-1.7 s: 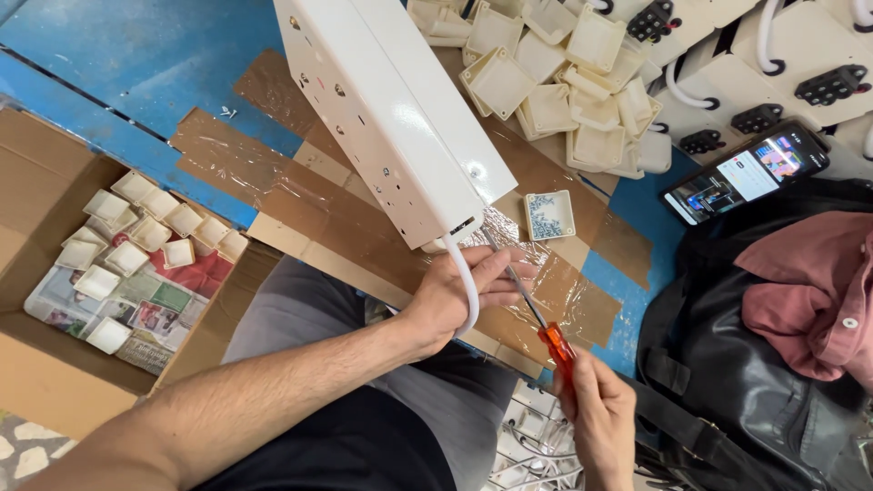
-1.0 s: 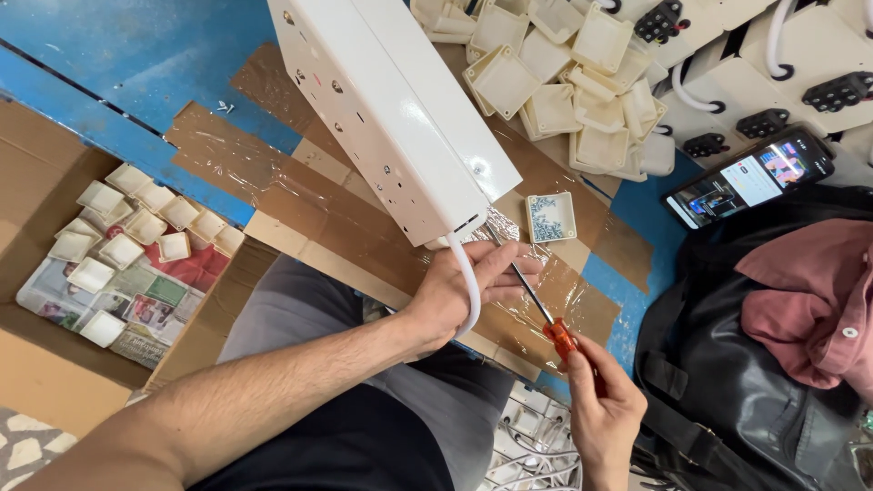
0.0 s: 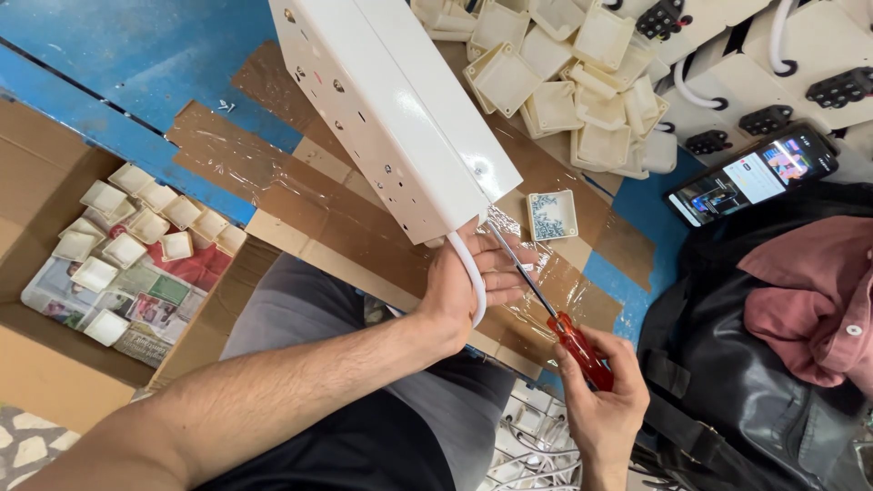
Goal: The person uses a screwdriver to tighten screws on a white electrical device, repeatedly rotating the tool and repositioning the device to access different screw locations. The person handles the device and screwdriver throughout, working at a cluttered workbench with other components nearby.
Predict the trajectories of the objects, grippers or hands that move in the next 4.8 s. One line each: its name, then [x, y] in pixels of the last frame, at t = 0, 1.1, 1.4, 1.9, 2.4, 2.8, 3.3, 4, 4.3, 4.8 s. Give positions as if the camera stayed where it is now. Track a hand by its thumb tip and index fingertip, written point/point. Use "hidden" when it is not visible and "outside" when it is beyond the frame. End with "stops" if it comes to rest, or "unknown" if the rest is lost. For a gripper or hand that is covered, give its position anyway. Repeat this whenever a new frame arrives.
left hand: [469, 214]/[517, 246] [473, 229]/[517, 245] stops
right hand: [559, 348]/[579, 330] [578, 351]/[563, 344] [562, 356]/[575, 331] [554, 345]/[574, 327] [563, 348]/[574, 332] [578, 343]/[559, 336] [569, 336]/[567, 326] [544, 333]/[570, 323] [561, 340]/[560, 332] [566, 339]/[546, 341]

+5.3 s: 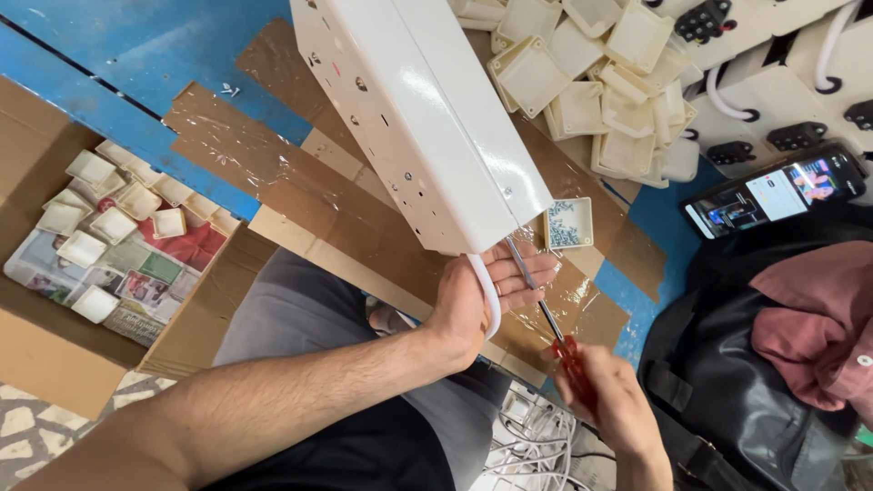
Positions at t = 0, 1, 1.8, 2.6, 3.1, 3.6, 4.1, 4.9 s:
white electrical device with cable: [413, 106] [417, 105] [416, 106] [421, 108] [422, 108] [449, 86] stops
red-handled screwdriver: [558, 336] [559, 338] [559, 342] [565, 336] [571, 353] [614, 413] hidden hidden
left hand: [485, 239]/[534, 254] [484, 238]/[534, 254] [486, 239]/[533, 254] [488, 241]/[534, 256] [493, 246]/[532, 256] [469, 256]/[494, 265] [303, 101]/[319, 125] [364, 184]/[376, 188]
right hand: [583, 365]/[561, 351] [564, 361]/[583, 340] [555, 371]/[571, 363] [568, 366]/[581, 348] [570, 388]/[592, 372] [625, 409]/[625, 383] [728, 408]/[689, 387] [693, 385]/[641, 351]

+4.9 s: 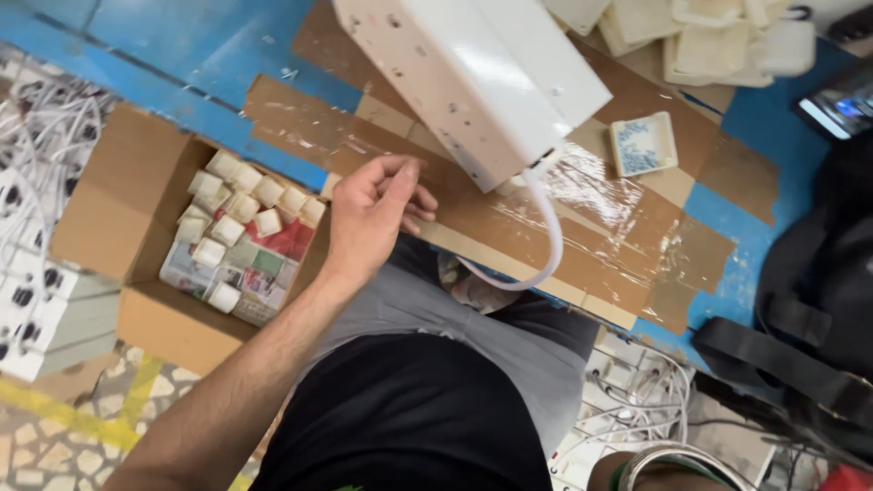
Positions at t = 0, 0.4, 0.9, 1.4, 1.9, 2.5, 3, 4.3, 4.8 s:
white electrical device with cable: [467, 65] [467, 65] [467, 65] [467, 65] [467, 65] [467, 65] [467, 65] [467, 51] [475, 48]
red-handled screwdriver: hidden [796, 319] [711, 228] [748, 190] [748, 190] [699, 286] [622, 351] [639, 334] [654, 309]
small metal screw: hidden hidden hidden hidden [567, 324] [559, 339] [565, 240] [604, 206] [578, 195]
left hand: [409, 169]/[423, 170] [456, 228]/[460, 227] [505, 274]/[525, 255] [514, 279]/[530, 271] [546, 320]/[563, 323] [551, 331]/[556, 336] [547, 235]/[556, 243] [542, 186]/[576, 227] [548, 177]/[588, 213]
right hand: [799, 310]/[727, 281] [768, 300]/[730, 284] [663, 233]/[678, 221] [655, 179]/[654, 170] [576, 336]/[591, 328] [671, 310]/[730, 302] [639, 388]/[643, 366] [664, 360]/[635, 351] [674, 333]/[671, 318]

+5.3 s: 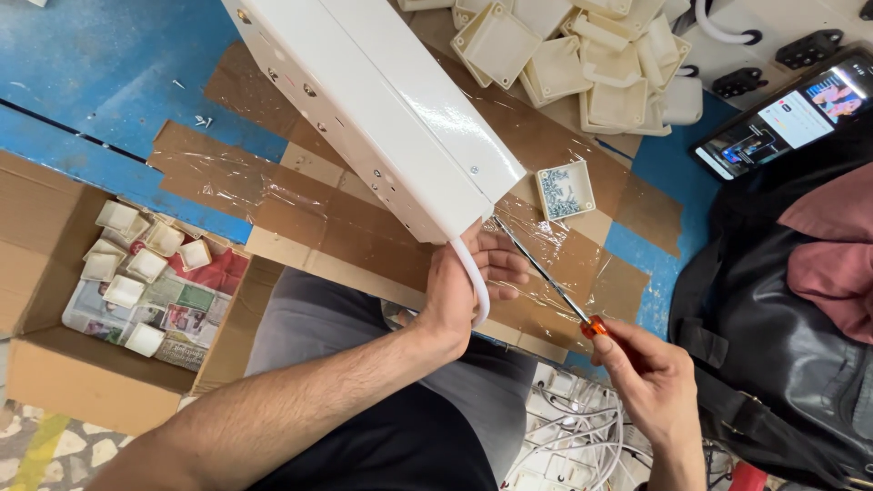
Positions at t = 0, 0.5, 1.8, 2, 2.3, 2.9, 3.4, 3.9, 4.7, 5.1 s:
white electrical device with cable: [375, 98] [375, 101] [375, 106] [368, 82] [368, 67] [390, 86] [414, 85] stops
red-handled screwdriver: [582, 318] [586, 306] [584, 306] [571, 313] [566, 313] [548, 311] [516, 338] [543, 331] [532, 332] [520, 340]
left hand: [471, 216]/[515, 247] [468, 220]/[513, 245] [513, 246]/[540, 243] [513, 248]/[535, 253] [510, 247]/[529, 251] [542, 184]/[518, 163] [529, 182]/[526, 178] [526, 184]/[526, 177] [521, 191]/[522, 179] [521, 197]/[522, 183]
right hand: [601, 341]/[598, 323] [602, 328]/[599, 311] [599, 330]/[591, 312] [601, 334]/[582, 328] [585, 354]/[609, 326] [575, 357]/[595, 321] [544, 370]/[529, 356] [563, 362]/[572, 347] [547, 364]/[555, 347] [548, 356]/[528, 362]

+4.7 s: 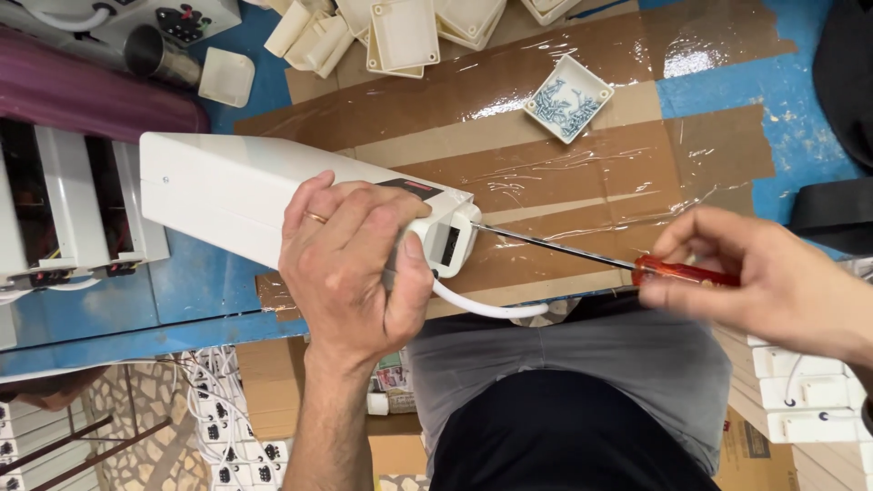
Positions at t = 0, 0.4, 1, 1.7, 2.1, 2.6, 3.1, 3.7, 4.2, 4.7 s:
white electrical device with cable: [300, 207] [291, 210] [294, 211] [285, 210] stops
left hand: [417, 232]/[419, 212] [417, 242]/[420, 218] [419, 240]/[421, 219] [410, 244]/[416, 219] [415, 253]/[416, 219] stops
right hand: [657, 295]/[663, 265] [662, 279]/[648, 292] [651, 275]/[651, 291] [656, 298]/[668, 264] [649, 300]/[649, 279] [659, 323]/[666, 276] [652, 323]/[656, 278] [656, 306]/[667, 274] [661, 312]/[656, 278] [666, 294]/[670, 273]

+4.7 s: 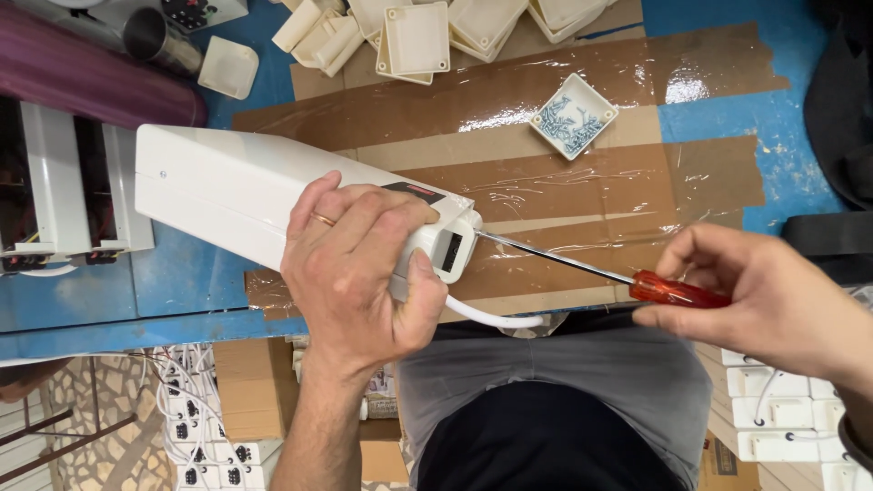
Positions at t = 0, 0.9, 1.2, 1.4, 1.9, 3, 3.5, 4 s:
white electrical device with cable: [297, 205] [288, 202] [293, 203] [293, 202] [288, 216] [232, 254] [235, 259] [233, 263]
red-handled screwdriver: [623, 280] [623, 272] [620, 273] [630, 270] [626, 281] [592, 278] [608, 269] [602, 268]
left hand: [424, 256]/[424, 221] [425, 245]/[425, 209] [428, 256]/[427, 216] [434, 257]/[430, 219] [426, 252]/[428, 219] [377, 258]/[356, 260] [369, 265]/[354, 273] [366, 269]/[353, 276]
right hand: [656, 305]/[659, 286] [643, 281]/[640, 268] [649, 306]/[660, 279] [659, 289]/[651, 273] [659, 341]/[644, 270] [609, 300]/[624, 279] [633, 270]/[638, 284] [617, 294]/[632, 270]

